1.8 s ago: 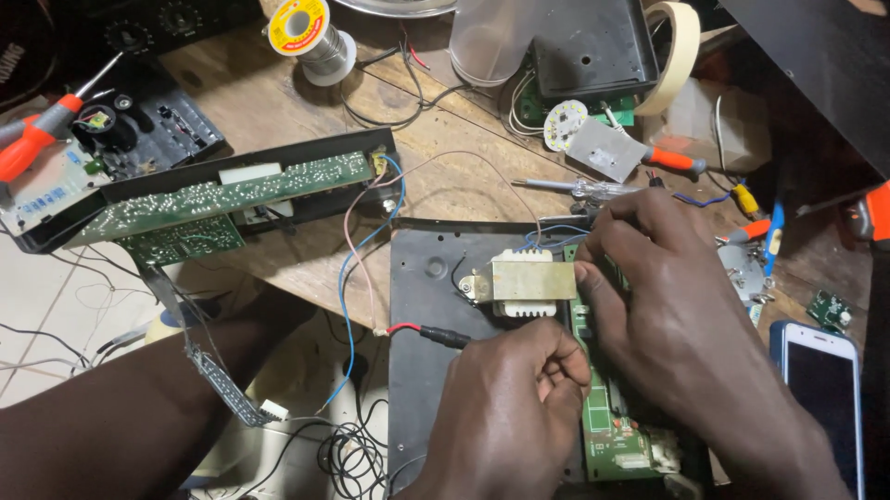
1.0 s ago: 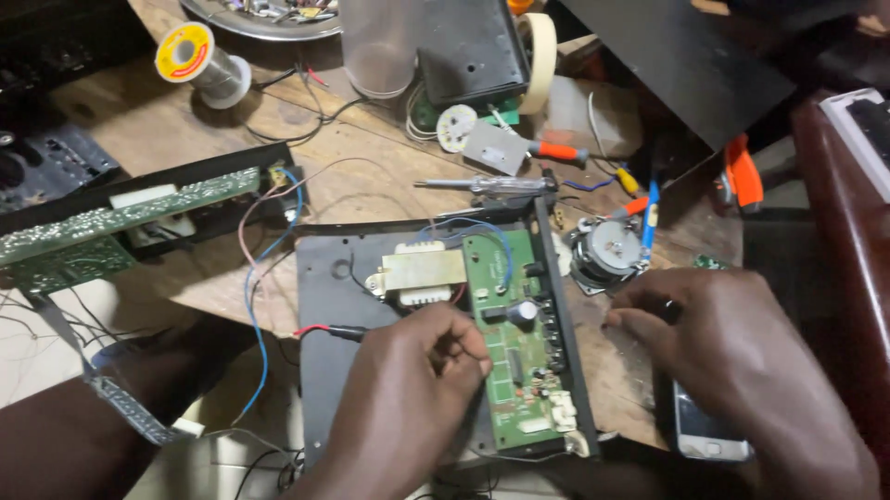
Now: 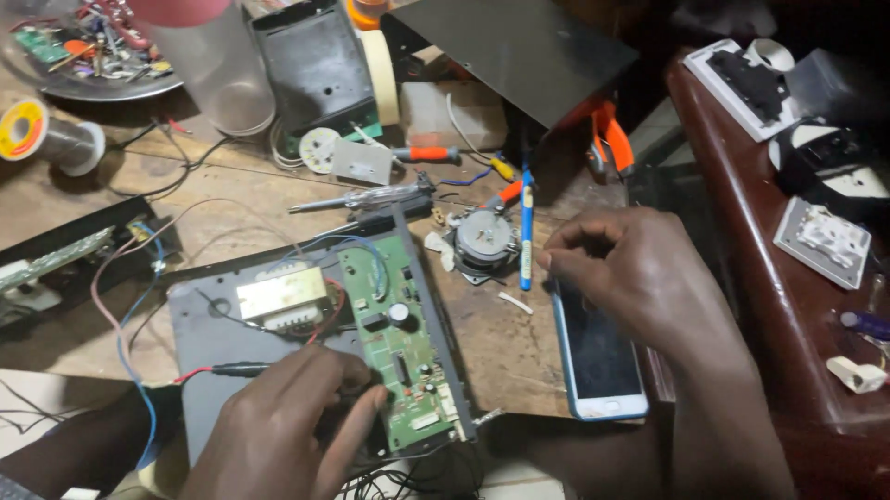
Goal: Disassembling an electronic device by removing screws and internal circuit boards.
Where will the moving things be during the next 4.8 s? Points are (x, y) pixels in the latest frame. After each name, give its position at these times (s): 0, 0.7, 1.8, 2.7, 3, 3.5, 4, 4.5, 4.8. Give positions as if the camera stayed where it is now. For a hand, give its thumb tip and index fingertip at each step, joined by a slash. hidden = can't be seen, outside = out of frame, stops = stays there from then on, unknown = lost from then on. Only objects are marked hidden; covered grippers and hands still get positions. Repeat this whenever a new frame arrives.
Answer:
black-handled screwdriver: hidden (607, 230) (392, 166) (273, 236) (266, 240) (275, 238) (308, 232) (308, 229) (314, 238)
left hand: (381, 397)/(359, 392) (403, 464)/(396, 371) (411, 460)/(352, 368) (395, 440)/(337, 357) (399, 438)/(337, 357) (395, 440)/(336, 354) (396, 445)/(344, 356) stops
right hand: (542, 257)/(543, 260) (552, 221)/(551, 219) (402, 177)/(399, 150) (269, 214)/(262, 168) (259, 230)/(242, 177) (253, 266)/(239, 206) (243, 242)/(283, 205) (272, 247)/(293, 200) (273, 261)/(298, 221)

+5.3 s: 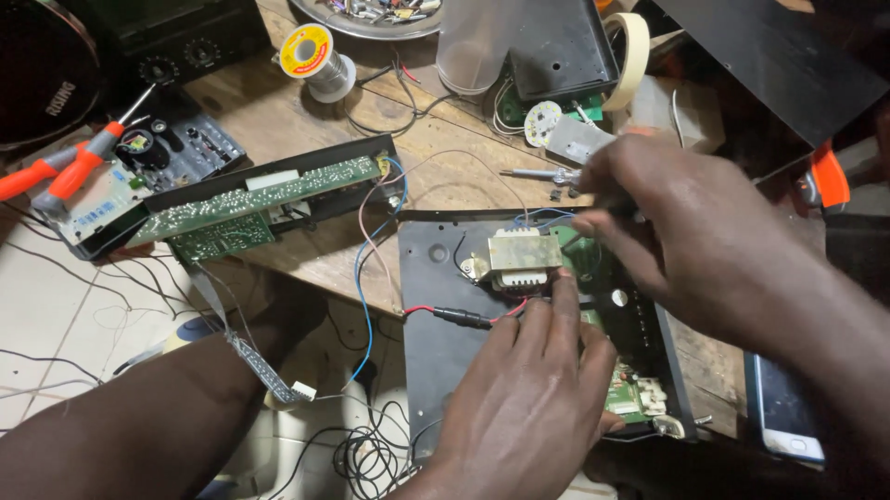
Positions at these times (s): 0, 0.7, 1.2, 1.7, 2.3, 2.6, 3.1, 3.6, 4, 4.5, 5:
black-handled screwdriver: (609, 206) (601, 220) (607, 213) (631, 209) (621, 211) (619, 213) (623, 215) (620, 217) (616, 213) (612, 211) (610, 220)
left hand: (615, 425)/(582, 329) (612, 416)/(582, 331) (614, 419)/(582, 336) (621, 393)/(614, 346) (624, 374)/(613, 332) (620, 370)/(610, 322) (656, 401)/(610, 280) (650, 403)/(608, 271) (646, 404)/(619, 286) (650, 406)/(612, 287) (658, 402)/(621, 288)
right hand: (582, 225)/(594, 199) (592, 238)/(588, 216) (581, 237)/(600, 215) (616, 235)/(625, 191) (604, 223)/(623, 201) (600, 231)/(623, 211) (612, 234)/(622, 206) (617, 242)/(618, 210) (613, 238)/(615, 200) (591, 228)/(610, 201) (581, 213)/(636, 201)

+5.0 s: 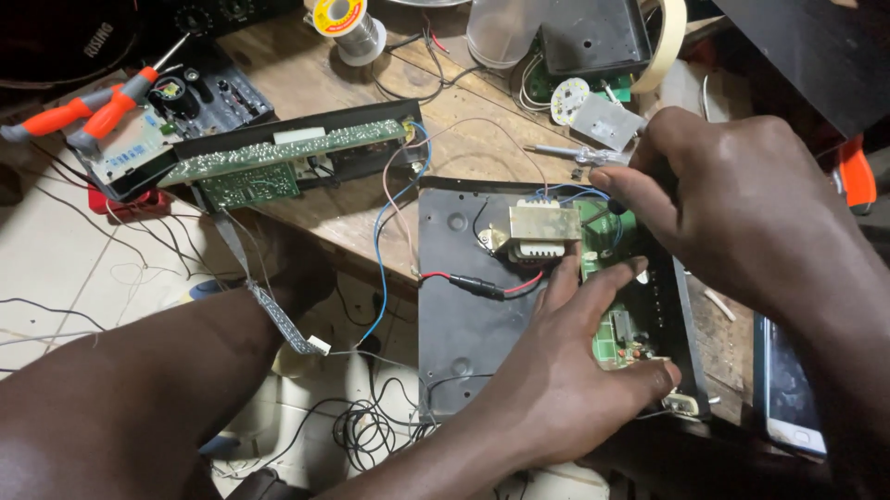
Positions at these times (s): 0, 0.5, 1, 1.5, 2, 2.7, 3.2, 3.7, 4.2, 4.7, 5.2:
black-handled screwdriver: (633, 194) (631, 199) (645, 185) (632, 178) (634, 182) (629, 193) (629, 194) (625, 197) (636, 189) (626, 176) (629, 183)
left hand: (671, 368)/(640, 262) (668, 370)/(618, 242) (675, 386)/(633, 262) (682, 389)/(625, 260) (686, 390)/(623, 261) (684, 389)/(620, 261) (694, 402)/(626, 258) (695, 399)/(622, 259) (706, 399)/(627, 260) (701, 396)/(627, 257) (699, 394)/(626, 257)
right hand: (605, 186)/(661, 176) (633, 222)/(634, 203) (609, 198)/(637, 183) (600, 187)/(653, 181) (600, 183)/(637, 183) (614, 200)/(634, 180) (619, 206)/(629, 185) (625, 209)/(631, 186) (614, 209)/(631, 173) (590, 185)/(656, 169) (598, 196)/(623, 185)

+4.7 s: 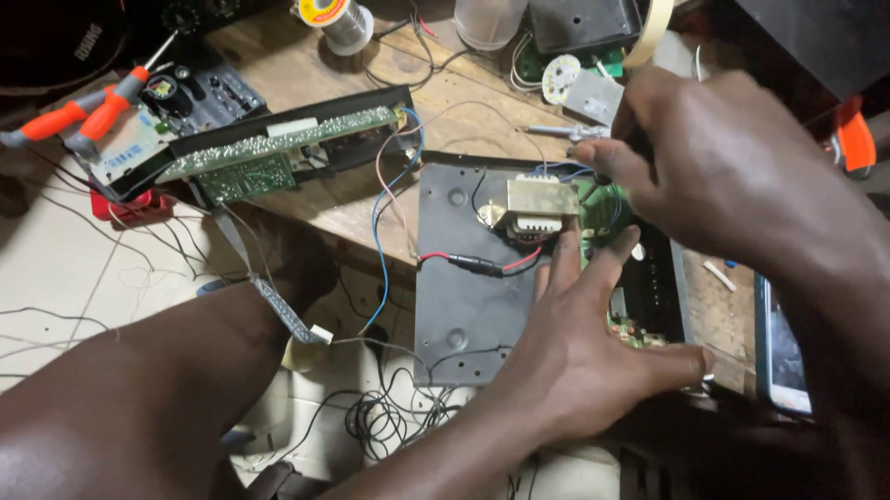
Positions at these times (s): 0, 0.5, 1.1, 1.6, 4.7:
black-handled screwdriver: (623, 147) (626, 154) (604, 182) (635, 160) (708, 215)
left hand: (703, 357)/(627, 228) (702, 355)/(626, 228) (698, 364)/(620, 232) (709, 376)/(628, 236) (622, 256)/(618, 226)
right hand: (587, 158)/(653, 138) (596, 168)/(620, 156) (660, 197)/(632, 189) (605, 167)/(659, 183) (693, 219)/(704, 206)

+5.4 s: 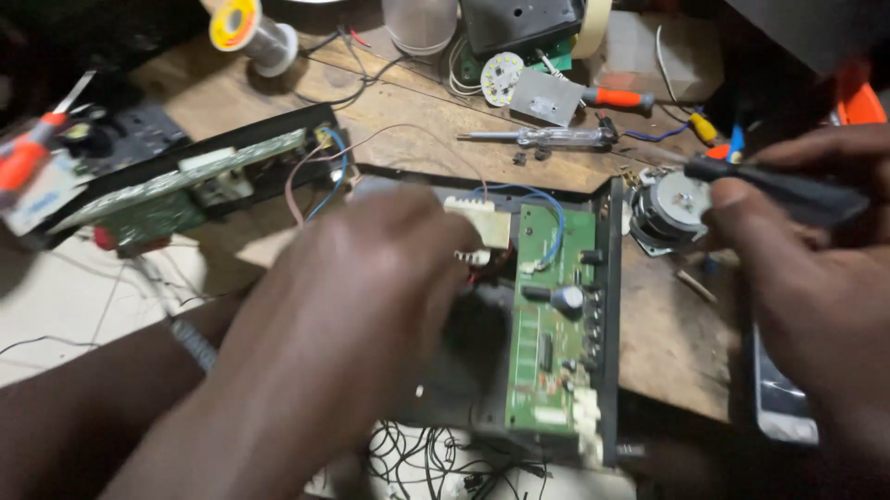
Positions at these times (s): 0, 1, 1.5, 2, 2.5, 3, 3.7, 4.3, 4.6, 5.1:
black metal chassis with transformer and green board: (480, 308) (474, 295) (461, 290) (462, 290) (462, 290) (462, 290) (462, 290) (461, 310) (465, 315) (488, 299)
left hand: (447, 270)/(427, 290) (468, 361)/(486, 339) (468, 370)/(482, 310) (517, 371)/(499, 312) (483, 379)/(505, 314) (483, 369)/(502, 317) (466, 362)/(497, 330) (315, 362)/(284, 390) (336, 378)/(302, 403) (356, 382)/(337, 405)
right hand: (729, 186)/(776, 156) (552, 266)/(535, 240) (529, 254)/(524, 249) (529, 267)/(520, 259) (542, 295)/(529, 261) (530, 278)/(530, 268) (552, 288)/(518, 265) (584, 288)/(622, 301) (561, 336)/(607, 276) (600, 267)/(617, 263)

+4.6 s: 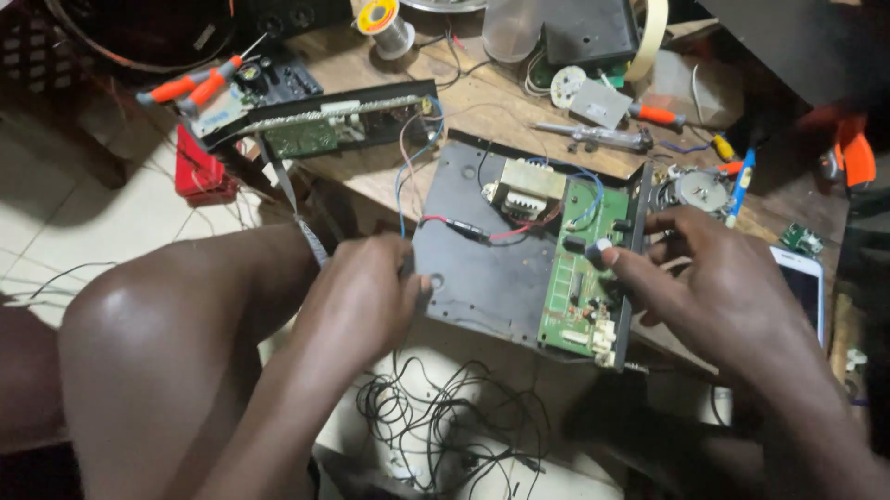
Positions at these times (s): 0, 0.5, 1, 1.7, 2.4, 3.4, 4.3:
black metal chassis with transformer and green board: (528, 250) (547, 240) (550, 240) (551, 239) (552, 236) (544, 233) (544, 233)
black front panel with long green circuit board: (328, 122) (328, 122) (377, 116) (354, 119) (358, 139) (354, 226) (403, 224)
left hand: (427, 281)/(398, 295) (439, 288)/(424, 300) (373, 126)/(386, 69) (351, 130)/(367, 99) (394, 156)/(344, 101) (385, 173)/(420, 193) (432, 213)/(446, 182)
right hand: (607, 258)/(641, 231) (638, 219)/(649, 224) (635, 215)/(653, 222) (637, 214)/(656, 218) (647, 210)/(675, 202) (496, 297)/(494, 288) (531, 245)/(536, 210)

